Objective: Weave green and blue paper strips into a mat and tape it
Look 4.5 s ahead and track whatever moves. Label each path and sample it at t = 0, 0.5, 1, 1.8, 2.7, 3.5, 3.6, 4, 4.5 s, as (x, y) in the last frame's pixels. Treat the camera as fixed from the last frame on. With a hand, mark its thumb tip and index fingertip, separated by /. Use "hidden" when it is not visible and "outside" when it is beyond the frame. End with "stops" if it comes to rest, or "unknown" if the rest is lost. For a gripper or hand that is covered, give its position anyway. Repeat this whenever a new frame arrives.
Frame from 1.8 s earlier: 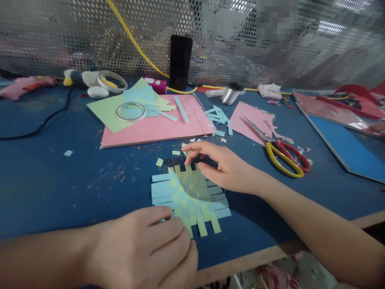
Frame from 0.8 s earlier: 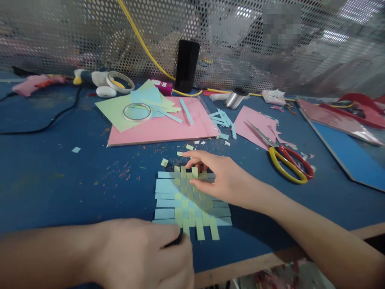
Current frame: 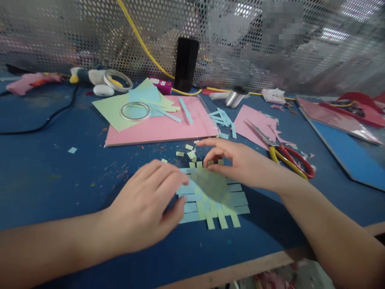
left hand: (181, 194)/(186, 188) (180, 180)/(183, 171) (182, 178)/(179, 180) (184, 176)/(178, 185) (188, 201)/(192, 193) (186, 200)/(190, 196) (187, 201)/(190, 196) (191, 208)/(192, 200) (192, 224)/(196, 202)
right hand: (208, 167)/(195, 146) (202, 174)/(191, 150) (194, 170)/(185, 164) (192, 169)/(194, 175) (193, 169)/(193, 173) (204, 160)/(196, 166) (204, 167)/(196, 174) (198, 177)/(191, 180) (201, 162)/(189, 159)

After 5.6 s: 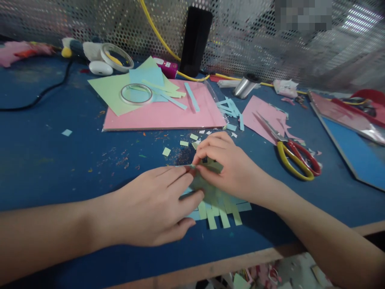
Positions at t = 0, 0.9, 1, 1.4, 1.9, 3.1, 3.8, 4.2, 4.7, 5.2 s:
thin roll of double-sided tape: (137, 94) (137, 94) (137, 94) (137, 94) (137, 94) (137, 94) (140, 98) (187, 95) (199, 114) (197, 129)
left hand: (193, 216)/(198, 197) (193, 214)/(197, 196) (193, 214)/(198, 196) (192, 213)/(199, 195) (188, 210)/(197, 195) (191, 221)/(198, 194) (141, 108)/(141, 111) (193, 112)/(190, 114) (214, 140)/(222, 129) (212, 155)/(212, 162)
right hand: (200, 164)/(197, 167) (200, 166)/(195, 173) (200, 168)/(194, 174) (203, 172)/(193, 174) (208, 169)/(199, 168) (196, 165)/(194, 158) (205, 161)/(198, 154) (240, 119)/(229, 97) (235, 138)/(229, 139) (237, 142)/(235, 125)

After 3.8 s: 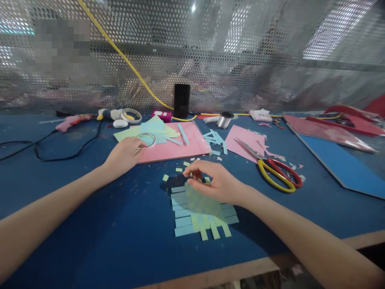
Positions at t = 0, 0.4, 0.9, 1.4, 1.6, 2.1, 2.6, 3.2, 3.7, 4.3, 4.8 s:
thin roll of double-sided tape: (146, 140) (174, 139) (182, 149) (182, 159) (180, 158) (179, 157) (182, 158) (155, 145) (137, 136) stops
left hand: (146, 148)/(147, 149) (175, 150)/(176, 151) (190, 165)/(195, 158) (192, 175)/(193, 180) (189, 175)/(190, 185) (188, 171)/(190, 173) (182, 169)/(182, 183) (161, 148)/(152, 158) (188, 213)/(189, 197) stops
right hand: (190, 180)/(185, 176) (199, 152)/(190, 143) (200, 163)/(195, 164) (200, 165)/(191, 157) (196, 168)/(190, 163) (196, 167)/(191, 162) (196, 168)/(191, 172) (191, 177)/(192, 179) (189, 179)/(188, 180) (187, 181)/(188, 184) (187, 181)/(186, 184)

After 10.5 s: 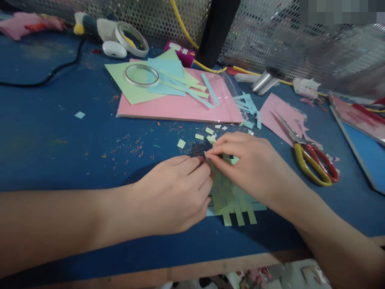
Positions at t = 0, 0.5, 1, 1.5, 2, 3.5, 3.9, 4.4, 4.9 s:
left hand: (213, 196)/(206, 182) (212, 195)/(207, 181) (214, 195)/(207, 182) (212, 196)/(208, 179) (213, 197)/(208, 180) (213, 196)/(209, 179) (213, 197)/(213, 177) (211, 197)/(214, 179) (211, 195)/(211, 180)

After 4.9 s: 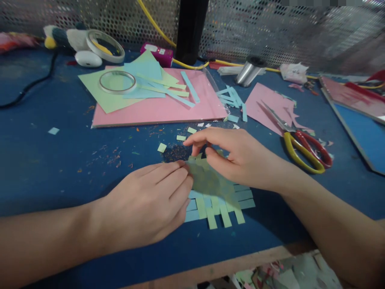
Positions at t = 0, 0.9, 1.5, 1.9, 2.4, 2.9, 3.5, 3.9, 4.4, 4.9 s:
left hand: (190, 199)/(193, 181) (190, 196)/(192, 183) (189, 194)/(189, 185) (186, 193)/(188, 185) (189, 201)/(187, 188) (189, 185)/(196, 172) (188, 163)/(189, 165) (188, 161)/(189, 165) (185, 158)/(189, 162) (197, 184)/(191, 166)
right hand: (209, 150)/(184, 146) (200, 163)/(180, 152) (199, 160)/(182, 153) (203, 163)/(180, 151) (212, 163)/(198, 163) (247, 126)/(226, 133) (240, 147)/(235, 141) (236, 153)/(228, 148) (221, 177)/(212, 147) (222, 179)/(203, 141)

